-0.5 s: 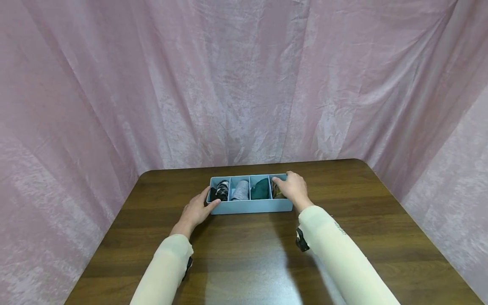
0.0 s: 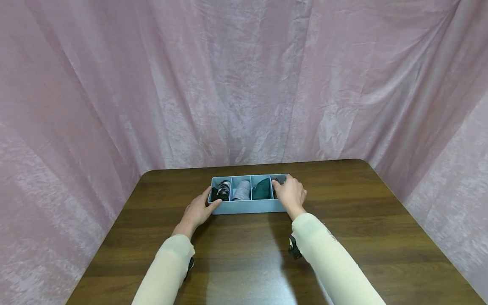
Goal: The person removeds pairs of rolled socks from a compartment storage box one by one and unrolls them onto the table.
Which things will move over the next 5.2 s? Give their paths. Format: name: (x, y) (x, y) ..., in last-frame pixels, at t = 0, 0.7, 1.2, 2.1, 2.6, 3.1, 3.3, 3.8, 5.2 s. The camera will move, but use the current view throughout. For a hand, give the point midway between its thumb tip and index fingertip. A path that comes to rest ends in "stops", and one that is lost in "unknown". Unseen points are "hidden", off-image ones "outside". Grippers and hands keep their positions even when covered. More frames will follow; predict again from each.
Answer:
yellow plaid sock: (279, 185) (278, 183) (278, 184) (278, 185) (278, 185) (277, 184) (278, 184) (278, 181) (261, 177)
yellow plaid sock: (279, 185) (278, 183) (278, 184) (278, 185) (278, 185) (277, 184) (278, 184) (278, 181) (261, 177)
right hand: (276, 177) (273, 185) (275, 187) (277, 189) (278, 187) (276, 188) (277, 190) (282, 178) (261, 173)

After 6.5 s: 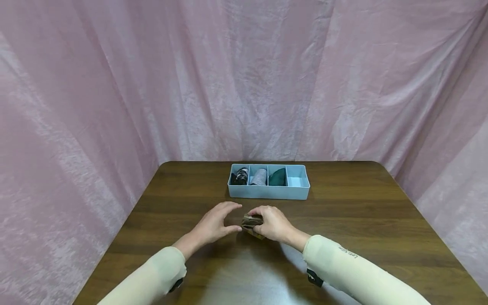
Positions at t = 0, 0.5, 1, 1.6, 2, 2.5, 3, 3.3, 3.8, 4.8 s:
yellow plaid sock: (252, 225) (246, 229) (247, 230) (248, 239) (249, 240) (248, 242) (249, 242) (250, 240) (250, 238) (249, 235)
yellow plaid sock: (252, 225) (246, 229) (247, 230) (248, 239) (249, 240) (248, 242) (249, 242) (250, 240) (250, 238) (249, 235)
left hand: (239, 216) (241, 230) (239, 236) (236, 251) (239, 247) (238, 251) stops
right hand: (249, 221) (244, 228) (243, 230) (244, 224) (246, 220) (245, 227) (250, 226) (251, 222) (256, 217) (254, 211)

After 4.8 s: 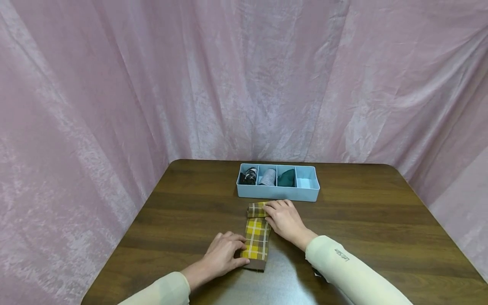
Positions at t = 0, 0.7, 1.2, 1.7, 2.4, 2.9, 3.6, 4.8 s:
left hand: (246, 254) (246, 256) (246, 263) (246, 266) (246, 269) (246, 269) (244, 277) (239, 273)

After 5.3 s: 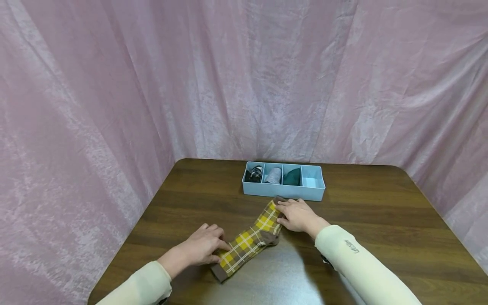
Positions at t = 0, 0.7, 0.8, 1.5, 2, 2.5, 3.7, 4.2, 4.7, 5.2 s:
yellow plaid sock: (254, 237) (248, 232) (248, 232) (247, 231) (241, 231) (230, 232) (212, 231) (208, 228) stops
yellow plaid sock: (254, 239) (248, 234) (248, 233) (247, 232) (241, 233) (230, 234) (212, 232) (208, 229) stops
left hand: (225, 256) (211, 231) (207, 227) (214, 228) (209, 219) (205, 209) (211, 208) (208, 204) (199, 202) (203, 209)
right hand: (273, 213) (282, 223) (281, 226) (280, 224) (273, 232) (262, 246) (216, 266) (203, 268) unknown

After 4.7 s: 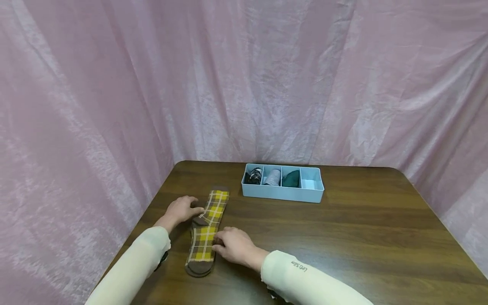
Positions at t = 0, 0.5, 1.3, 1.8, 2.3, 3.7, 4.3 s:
yellow plaid sock: (207, 229) (207, 227) (207, 225) (188, 218) (181, 222) (180, 231) (174, 261)
left hand: (199, 204) (203, 211) (206, 198) (190, 187) (182, 191) (189, 207) (216, 191)

